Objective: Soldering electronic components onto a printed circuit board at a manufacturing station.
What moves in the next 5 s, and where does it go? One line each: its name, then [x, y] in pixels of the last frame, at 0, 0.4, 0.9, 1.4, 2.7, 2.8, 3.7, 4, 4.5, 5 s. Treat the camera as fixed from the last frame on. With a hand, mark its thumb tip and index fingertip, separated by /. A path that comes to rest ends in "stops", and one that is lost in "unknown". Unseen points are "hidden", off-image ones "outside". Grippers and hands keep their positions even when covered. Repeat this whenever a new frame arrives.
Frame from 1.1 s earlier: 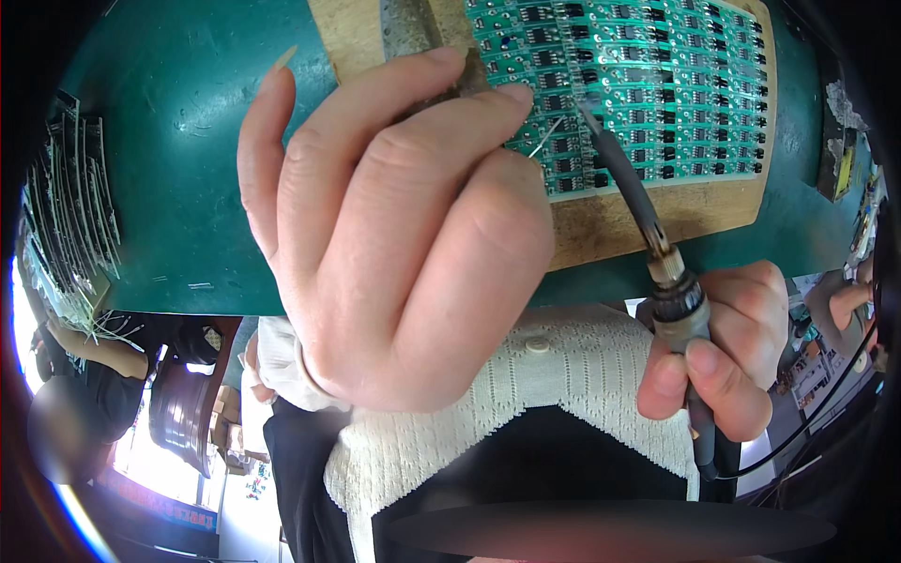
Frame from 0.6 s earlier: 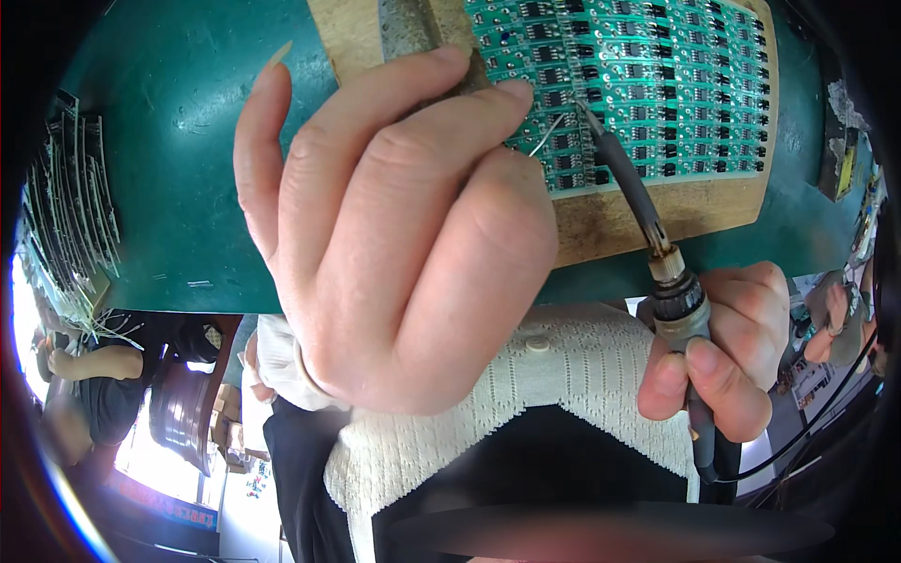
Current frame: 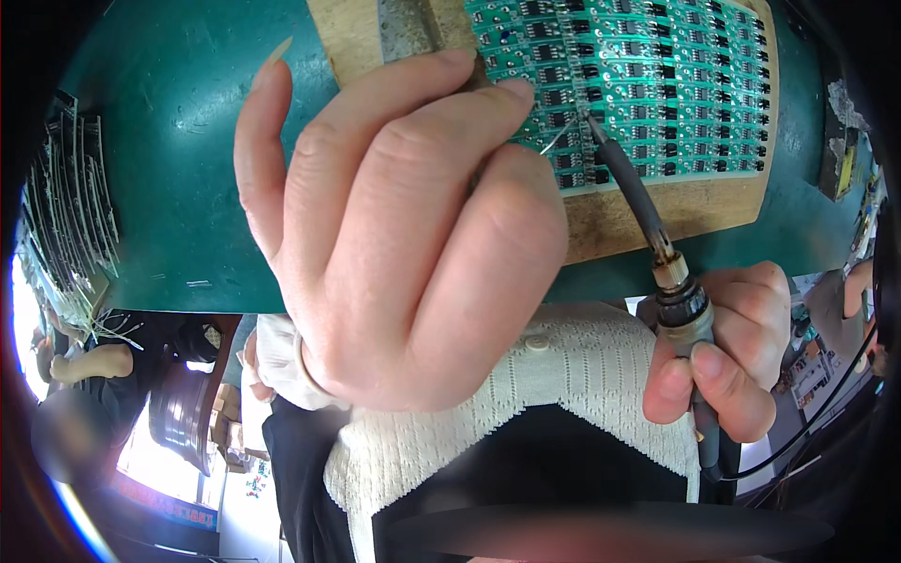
soldering iron: [680, 298] [678, 293] [679, 302] [689, 310] [677, 317] [676, 316] [669, 317] [667, 318] [668, 318] [691, 339]
thin solder wire: [553, 139] [563, 133] [569, 142] [578, 147] [574, 161] [574, 161] [577, 159] [575, 186] [579, 165] [574, 186]
left hand: [496, 151]/[509, 158] [503, 149]/[517, 151] [516, 154]/[526, 150] [520, 164]/[529, 161] [523, 175]/[526, 181] [524, 174]/[528, 179] [529, 181]/[531, 175] [536, 190]/[534, 197] [532, 177]/[547, 170] [536, 193]/[549, 183]
right hand: [670, 380]/[717, 355] [668, 372]/[712, 350] [669, 375]/[713, 360] [675, 395]/[721, 367] [669, 393]/[708, 380] [668, 391]/[708, 378] [660, 382]/[697, 373] [657, 383]/[693, 375] [660, 385]/[696, 376] [652, 408]/[707, 385]

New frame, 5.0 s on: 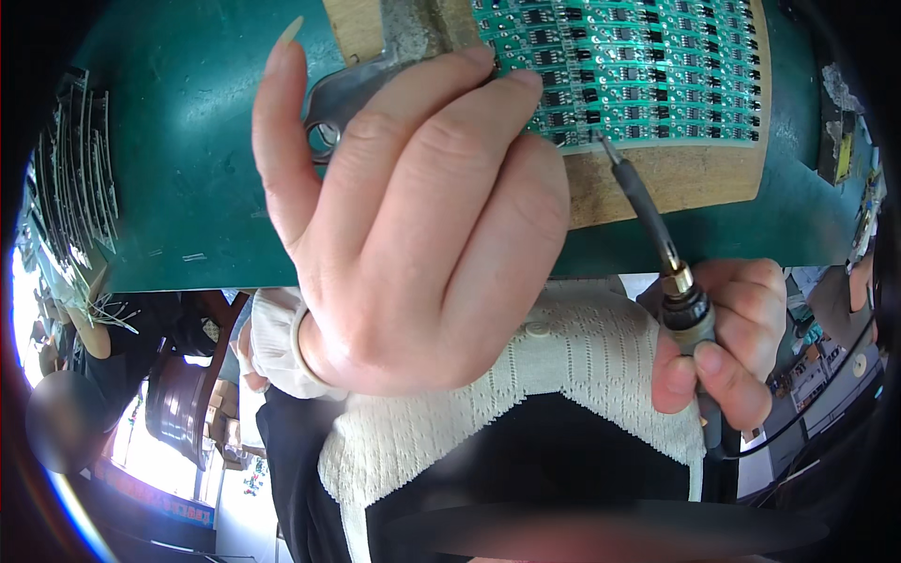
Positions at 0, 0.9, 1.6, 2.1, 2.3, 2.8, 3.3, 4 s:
soldering iron: [683, 303] [694, 285] [669, 280] [673, 284] [670, 285] [697, 287] [835, 246] [659, 281]
thin solder wire: [552, 146] [542, 183] [532, 150] [540, 154] [539, 155] [534, 156] [494, 171] [509, 153]
left hand: [516, 157]/[525, 141] [487, 191]/[497, 188] [482, 174]/[488, 180] [491, 175]/[495, 178] [490, 176]/[493, 180] [485, 171]/[484, 186] [459, 187]/[461, 195] [455, 164]/[462, 177]
right hand: [646, 379]/[703, 350] [689, 347]/[734, 319] [664, 349]/[708, 320] [672, 357]/[712, 326] [669, 352]/[709, 325] [689, 339]/[744, 335] [829, 271]/[844, 279] [647, 328]/[702, 326]

